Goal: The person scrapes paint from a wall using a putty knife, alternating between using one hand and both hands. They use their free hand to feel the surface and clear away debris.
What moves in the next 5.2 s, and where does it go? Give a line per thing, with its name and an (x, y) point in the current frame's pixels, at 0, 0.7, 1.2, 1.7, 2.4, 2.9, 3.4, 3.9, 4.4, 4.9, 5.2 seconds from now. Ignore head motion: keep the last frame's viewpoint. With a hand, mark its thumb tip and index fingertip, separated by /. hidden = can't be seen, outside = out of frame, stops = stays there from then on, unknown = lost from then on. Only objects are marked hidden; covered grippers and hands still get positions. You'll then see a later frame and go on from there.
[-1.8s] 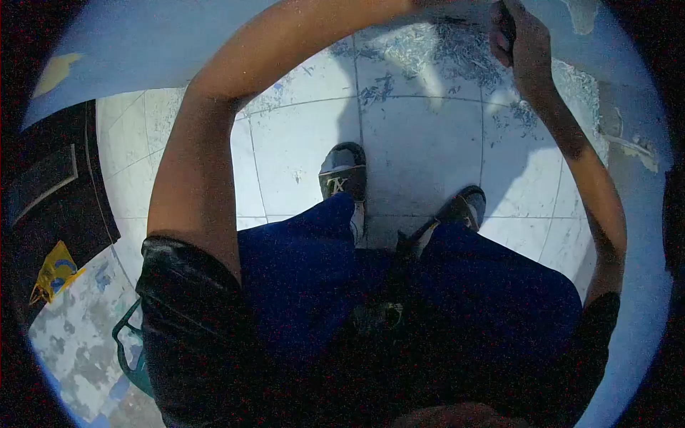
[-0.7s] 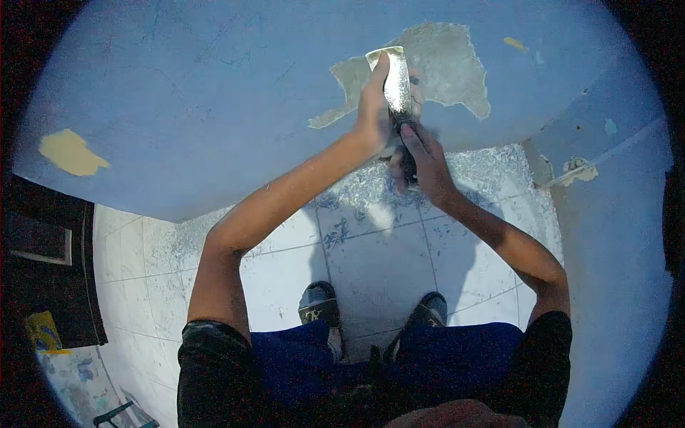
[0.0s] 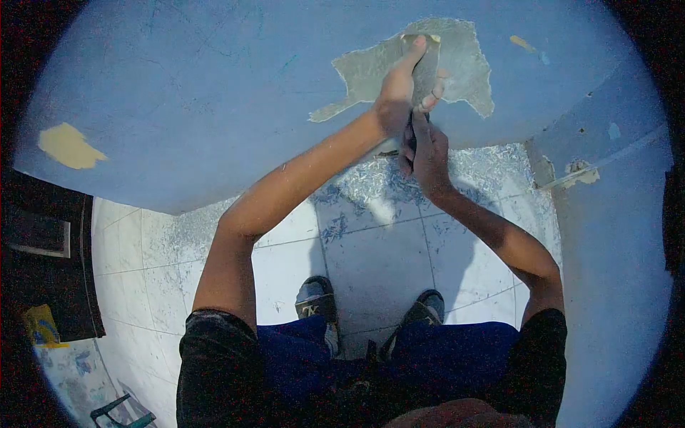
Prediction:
metal putty knife with black handle: (418, 102) (419, 93) (419, 92) (388, 114) (377, 109) (378, 110) (375, 111) (358, 93) (373, 119) (371, 136) (365, 108)
left hand: (416, 39)/(441, 77) (419, 38)/(443, 73) (418, 35)/(441, 68) (371, 58)/(404, 87) (355, 56)/(386, 80) (371, 60)/(397, 85) (378, 88)/(399, 117) (359, 67)/(371, 105) (358, 82)/(380, 123) (381, 132)/(377, 163) (389, 126)/(368, 144)
right hand: (419, 115)/(410, 140) (413, 110)/(406, 132) (419, 106)/(406, 134) (393, 130)/(390, 155) (388, 127)/(397, 147) (392, 129)/(395, 155) (383, 129)/(378, 147) (388, 236)/(385, 235) (414, 120)/(403, 96) (373, 111)/(352, 101) (372, 92)/(352, 82)

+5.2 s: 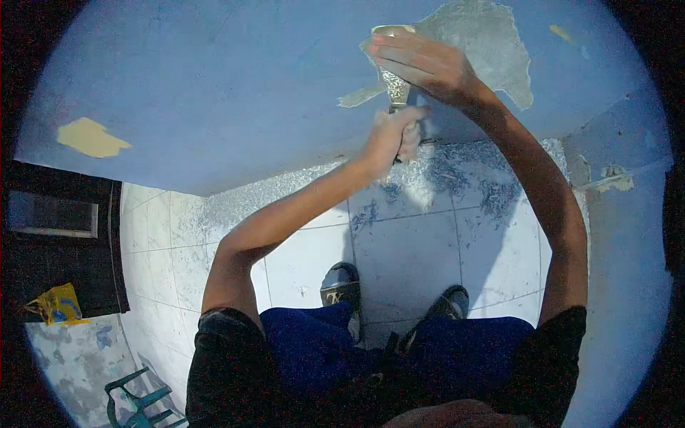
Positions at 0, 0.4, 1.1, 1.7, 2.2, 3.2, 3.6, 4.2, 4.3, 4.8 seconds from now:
metal putty knife with black handle: (397, 94) (396, 103) (406, 98) (410, 102) (403, 105) (372, 118) (351, 88) (363, 104) (380, 102) (400, 107)
left hand: (422, 114)/(400, 133) (419, 119)/(402, 133) (426, 124)/(436, 125) (431, 122)/(431, 132) (419, 124)/(430, 134) (368, 116)/(366, 155) (344, 94)/(330, 124) (381, 117)/(370, 142) (395, 119)/(387, 143) (422, 111)/(426, 137)
right hand: (404, 78)/(382, 66) (400, 79)/(381, 70) (406, 70)/(388, 61) (409, 74)/(393, 62) (405, 69)/(392, 60) (384, 104)/(359, 91) (375, 88)/(350, 74) (392, 78)/(396, 60) (398, 74)/(392, 80) (389, 64)/(390, 93)

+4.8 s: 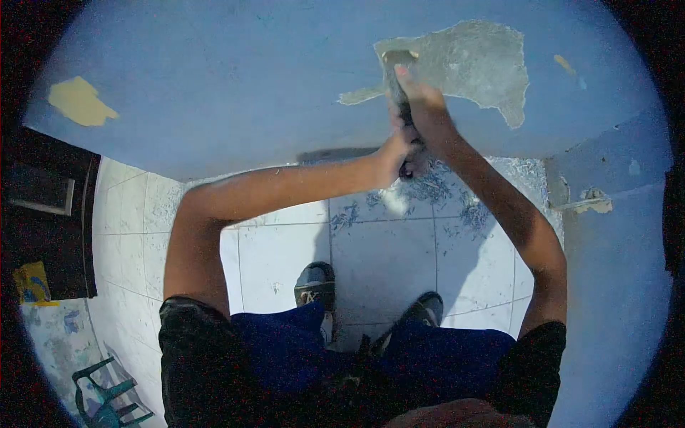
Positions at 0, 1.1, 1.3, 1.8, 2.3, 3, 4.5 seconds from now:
left hand: (423, 117)/(424, 143) (409, 101)/(431, 132) (406, 102)/(429, 132) (396, 104)/(420, 131) (391, 98)/(420, 123) (395, 100)/(424, 129) (403, 94)/(430, 123)
right hand: (400, 67)/(395, 95) (409, 57)/(403, 96) (405, 61)/(401, 89) (402, 67)/(404, 96) (404, 64)/(396, 92) (396, 64)/(396, 86) (403, 49)/(399, 76)

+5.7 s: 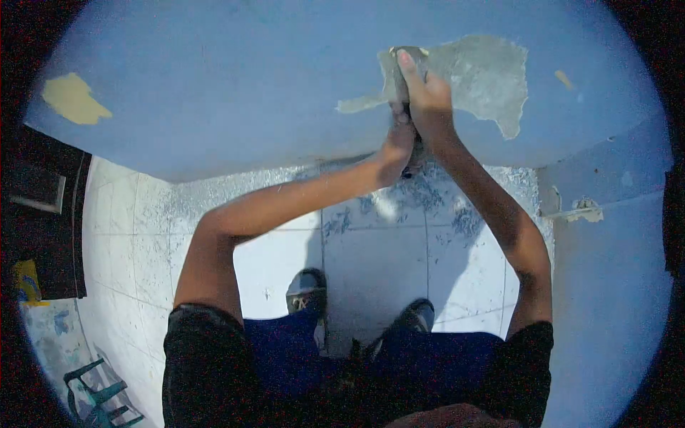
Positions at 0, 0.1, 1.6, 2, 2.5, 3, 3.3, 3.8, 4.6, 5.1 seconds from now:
metal putty knife with black handle: (406, 107) (417, 76) (492, 218) (485, 204) (371, 176) (410, 136) (424, 125) (420, 124) (405, 123) (435, 131)
left hand: (411, 102)/(431, 118) (411, 78)/(436, 100) (267, 240)/(264, 223) (270, 247)/(263, 228) (324, 206)/(309, 171) (327, 122)/(331, 117) (319, 127)/(324, 124) (361, 129)/(365, 127) (377, 141)/(378, 127) (332, 107)/(309, 46)
right hand: (405, 59)/(406, 73) (407, 30)/(406, 57) (496, 225)/(505, 225) (485, 210)/(496, 212) (381, 188)/(387, 184) (426, 150)/(429, 161) (444, 139)/(451, 156) (442, 138)/(449, 152) (449, 108)/(413, 111) (504, 163)/(472, 158)

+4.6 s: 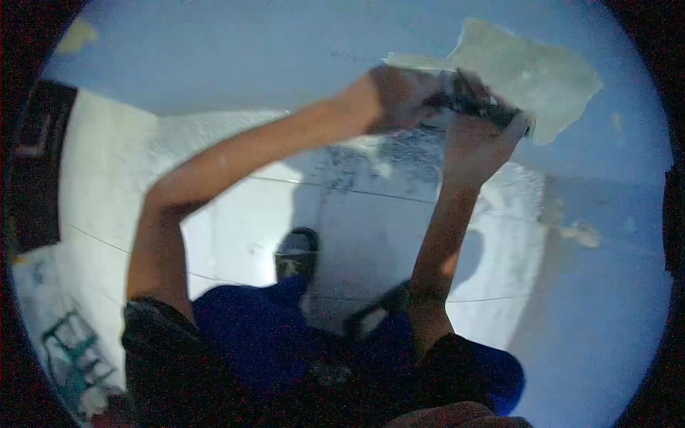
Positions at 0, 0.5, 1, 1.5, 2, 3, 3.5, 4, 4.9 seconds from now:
metal putty knife with black handle: (476, 105) (486, 119) (480, 101) (484, 105) (487, 109) (508, 124) (474, 102) (481, 109) (499, 119)
left hand: (434, 112)/(438, 97) (388, 58)/outside (370, 67)/outside unknown
right hand: (532, 111)/(493, 97) (542, 175)/(514, 159) (548, 168)/(519, 156) (534, 157)/(511, 158) (534, 156)/(512, 155) (543, 151)/(516, 152) (527, 151)/(504, 146) (527, 154)/(509, 155) (539, 158)/(519, 160)

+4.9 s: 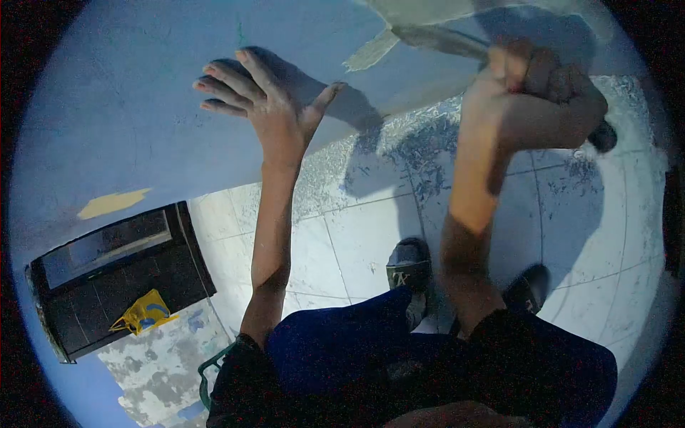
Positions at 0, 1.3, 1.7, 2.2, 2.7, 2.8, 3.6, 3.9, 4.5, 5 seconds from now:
metal putty knife with black handle: (492, 56) (512, 83) (442, 68) (497, 80) (417, 63) (422, 83) (445, 74) (472, 76) (490, 83) (431, 78)
left hand: (344, 92)/(239, 54) (345, 100)/(268, 53) (341, 104)/(270, 57) (343, 107)/(276, 58) (345, 109)/(275, 58) unknown
right hand: (595, 85)/(563, 107) (543, 63)/(525, 96) (522, 55)/(499, 82) (588, 92)/(559, 118) (538, 63)/(501, 64) (537, 79)/(492, 77) (543, 64)/(505, 90) (553, 73)/(526, 104) (561, 84)/(520, 93) (538, 70)/(510, 105)

